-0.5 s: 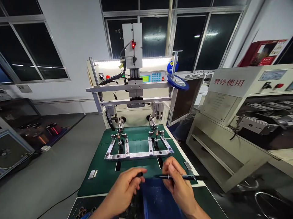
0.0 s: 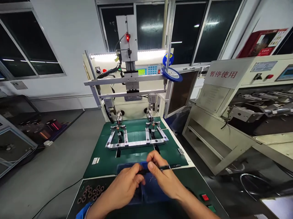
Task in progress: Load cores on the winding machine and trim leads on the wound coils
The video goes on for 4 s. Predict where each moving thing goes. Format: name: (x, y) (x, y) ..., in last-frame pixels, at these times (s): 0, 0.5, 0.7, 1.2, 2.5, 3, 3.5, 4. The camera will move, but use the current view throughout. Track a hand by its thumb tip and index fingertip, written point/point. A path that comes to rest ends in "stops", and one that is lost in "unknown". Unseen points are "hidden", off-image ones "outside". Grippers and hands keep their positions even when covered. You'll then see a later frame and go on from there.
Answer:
black marker pen: (160, 168) (144, 178) (141, 180) (134, 186) stops
copper wound coil: hidden hidden hidden hidden (155, 197) (148, 218) stops
copper wound coil: hidden hidden hidden hidden (118, 116) (119, 218) outside outside
left hand: (142, 174)/(143, 180) (128, 177)/(135, 175) (120, 162)/(121, 153) (118, 123)/(120, 127) (118, 116)/(119, 118) outside/(127, 218) (121, 206)/(125, 201) (118, 183)/(124, 184)
right hand: (150, 163)/(150, 167) (145, 175)/(144, 183) (129, 206)/(131, 188) (153, 121)/(152, 125) (155, 193)/(152, 198) unknown

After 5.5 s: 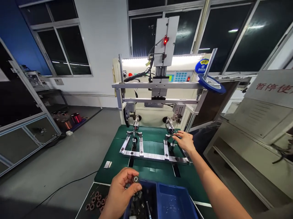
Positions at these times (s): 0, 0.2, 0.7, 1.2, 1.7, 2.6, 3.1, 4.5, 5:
bare dark stator core: (136, 179) (136, 179) (133, 184) (135, 182) (133, 180) (135, 128) (135, 130) (135, 134) (134, 134)
left hand: (140, 183)/(139, 176) (139, 181)/(139, 176) (137, 188)/(136, 181) (138, 186)/(136, 181) (136, 184)/(136, 175) (135, 126)/(133, 126) (134, 131)/(133, 130) (135, 134)/(134, 135) (135, 134)/(134, 133)

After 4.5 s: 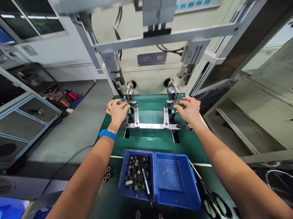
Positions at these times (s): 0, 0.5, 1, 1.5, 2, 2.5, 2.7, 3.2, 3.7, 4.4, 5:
small white cylindrical sleeve: (129, 182) (129, 182) hidden hidden hidden (117, 185) (114, 188) (104, 199) (111, 192) (121, 94) (126, 100)
small white cylindrical sleeve: hidden hidden hidden hidden hidden hidden hidden hidden (136, 184) (167, 191) (175, 173)
left hand: (128, 105)/(127, 105) (126, 105)/(126, 103) (124, 184)/(132, 186) (125, 184)/(130, 184) (122, 181)/(130, 182) (115, 188)/(119, 178) (111, 188)/(121, 178) (98, 206)/(108, 183) (108, 194)/(114, 183) (122, 92)/(122, 93) (126, 99)/(124, 98)
right hand: (175, 104)/(177, 104) (176, 105)/(177, 103) (157, 203)/(151, 207) (154, 204)/(146, 204) (168, 192)/(157, 191) (189, 185)/(179, 178) (174, 187)/(165, 185) (127, 176)/(129, 176) (136, 192)/(134, 182) (170, 191)/(157, 188) (178, 174)/(179, 173)

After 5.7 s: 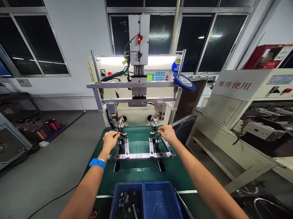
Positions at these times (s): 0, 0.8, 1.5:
right hand: (156, 127)/(158, 128) (157, 136)/(158, 135) (157, 132)/(158, 131)

